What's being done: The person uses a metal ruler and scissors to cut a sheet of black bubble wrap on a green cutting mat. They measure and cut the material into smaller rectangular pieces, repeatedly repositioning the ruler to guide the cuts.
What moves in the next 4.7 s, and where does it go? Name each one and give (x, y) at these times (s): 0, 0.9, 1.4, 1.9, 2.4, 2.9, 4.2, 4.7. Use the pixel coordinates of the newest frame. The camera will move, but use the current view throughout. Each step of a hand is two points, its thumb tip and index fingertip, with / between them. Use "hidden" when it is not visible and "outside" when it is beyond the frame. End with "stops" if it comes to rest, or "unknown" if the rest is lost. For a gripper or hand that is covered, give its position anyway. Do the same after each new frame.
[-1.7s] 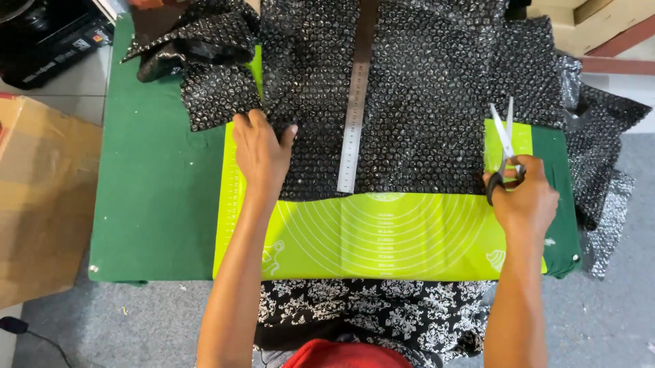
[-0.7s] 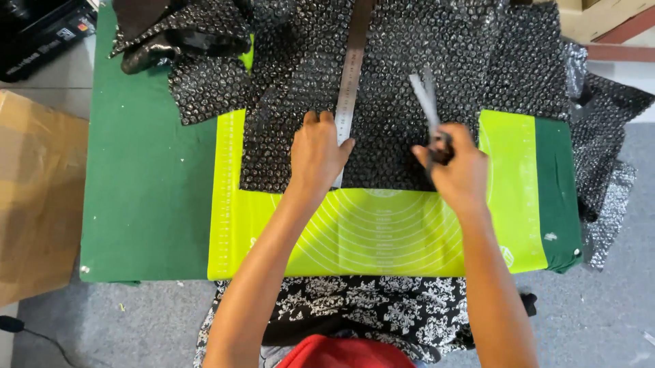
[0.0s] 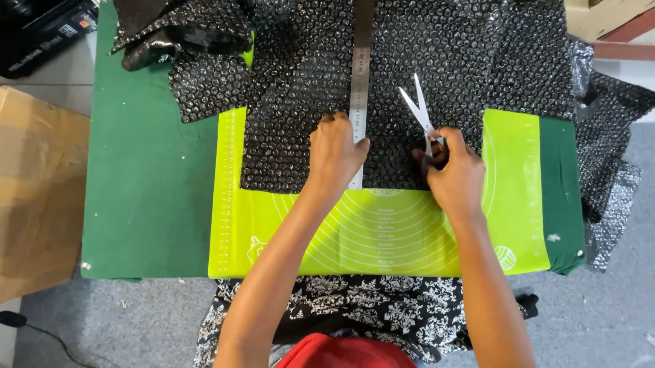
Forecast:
black-handled scissors: (429, 131) (429, 131) (482, 109) (481, 96) (499, 94) (503, 105) (369, 162) (391, 162)
left hand: (362, 144)/(345, 131) (366, 144)/(342, 128) (354, 125)/(341, 82) (353, 128)/(347, 89) (352, 131)/(353, 68) (350, 126)/(362, 85) (344, 178)/(343, 177) (346, 177)/(341, 179)
right hand: (415, 154)/(438, 136) (416, 152)/(440, 137) (455, 120)/(480, 106) (456, 110)/(484, 100) (469, 103)/(496, 95) (469, 124)/(506, 115) (366, 189)/(377, 163) (370, 187)/(386, 166)

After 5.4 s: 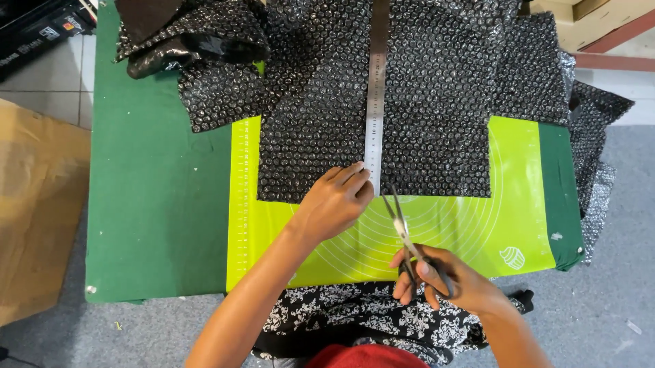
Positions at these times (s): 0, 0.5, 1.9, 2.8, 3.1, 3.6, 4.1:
black-handled scissors: (405, 239) (382, 147) (382, 152) (398, 160) (430, 168) (417, 239) (401, 236)
left hand: (358, 190)/(363, 191) (297, 175)/(257, 176) (361, 189)/(359, 198) (376, 186)/(360, 186) (377, 186)/(362, 190) (373, 186)/(360, 198) (370, 188)/(366, 195)
right hand: (419, 266)/(395, 267) (377, 183)/(392, 162) (394, 186)/(394, 160) (399, 189)/(405, 168) (410, 184)/(407, 175) (420, 252)/(402, 260) (406, 249)/(385, 258)

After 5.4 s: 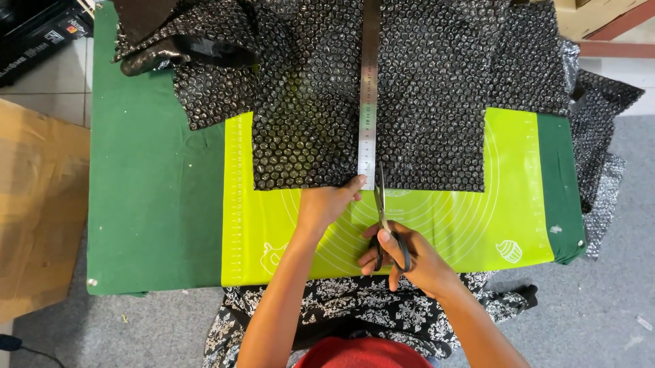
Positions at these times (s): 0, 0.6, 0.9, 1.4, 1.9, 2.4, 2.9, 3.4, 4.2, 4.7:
black-handled scissors: (383, 219) (379, 207) (380, 204) (379, 203) (379, 204) (379, 204) (378, 204) (378, 202) (380, 196) (379, 186)
right hand: (379, 229)/(363, 236) (373, 218)/(362, 227) (369, 217)/(363, 227) (367, 216)/(366, 227) (367, 217)/(366, 228) (365, 218)/(366, 229) (365, 217)/(366, 229) (365, 217)/(367, 228) (369, 209)/(367, 221) (366, 197)/(366, 213)

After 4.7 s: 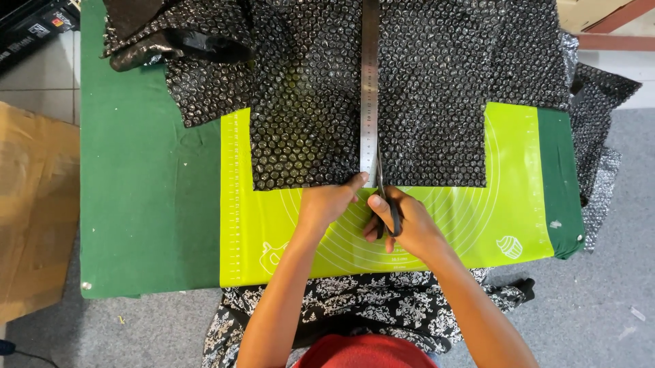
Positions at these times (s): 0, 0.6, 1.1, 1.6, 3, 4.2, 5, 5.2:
black-handled scissors: (381, 184) (380, 184) (380, 183) (382, 183) (383, 169) stops
right hand: (368, 195)/(368, 211) (366, 197)/(368, 212) (366, 197)/(369, 211) (370, 194)/(370, 212) (372, 182)/(373, 200) stops

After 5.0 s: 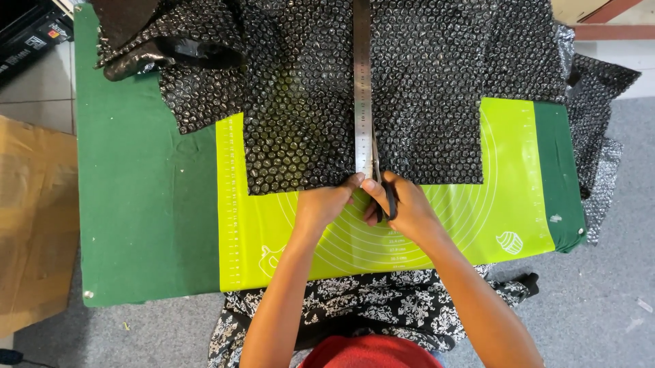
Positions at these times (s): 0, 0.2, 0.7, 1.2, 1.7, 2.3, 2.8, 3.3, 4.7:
black-handled scissors: (377, 170) (377, 170) (377, 169) (384, 183) (450, 180) (433, 169) (466, 178) (442, 114) (439, 117)
metal ruler: (362, 81) (363, 81) (363, 81) (363, 81) (365, 80) (365, 80) (379, 94) stops
large black bubble wrap sheet: (366, 83) (366, 83) (366, 83) (368, 83) (375, 83) (375, 74) (384, 89) (377, 92) (375, 93)
left hand: (360, 180)/(350, 189) (360, 180)/(351, 187) (361, 181)/(352, 190) (360, 181)/(350, 194) (355, 204)/(343, 217) (326, 183)/(346, 174) (366, 198)/(362, 197) (383, 173)/(362, 155) (391, 159)/(363, 154)
right hand: (362, 183)/(370, 204) (363, 183)/(371, 205) (365, 184)/(375, 205) (378, 193)/(372, 201) (427, 201)/(430, 201) (439, 197)/(441, 163) (479, 194)/(472, 174) (422, 138)/(438, 117) (423, 139)/(438, 118)

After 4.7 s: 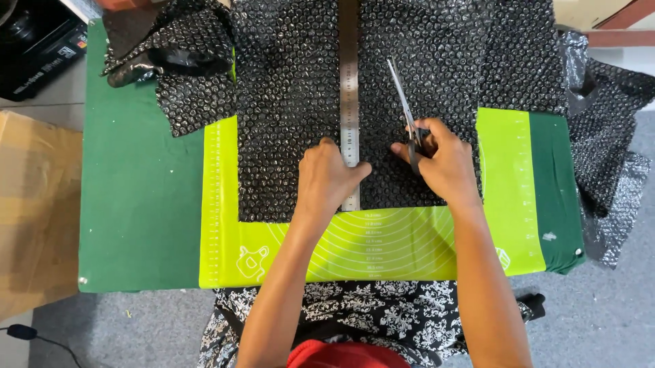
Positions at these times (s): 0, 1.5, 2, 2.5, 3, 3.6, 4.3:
black-handled scissors: (411, 126) (409, 127) (407, 126) (397, 154) (375, 184) (373, 193) (414, 164)
left hand: (361, 166)/(337, 161) (351, 215)/(350, 145) (348, 213)/(349, 146) (347, 214)/(345, 147) (343, 216)/(342, 149) (347, 219)/(342, 148) (368, 178)/(368, 178)
right hand: (393, 148)/(412, 127) (392, 148)/(412, 128) (390, 150)/(410, 130) (383, 180)/(399, 151) (373, 208)/(376, 179) (373, 205)/(373, 183) (387, 193)/(396, 170)

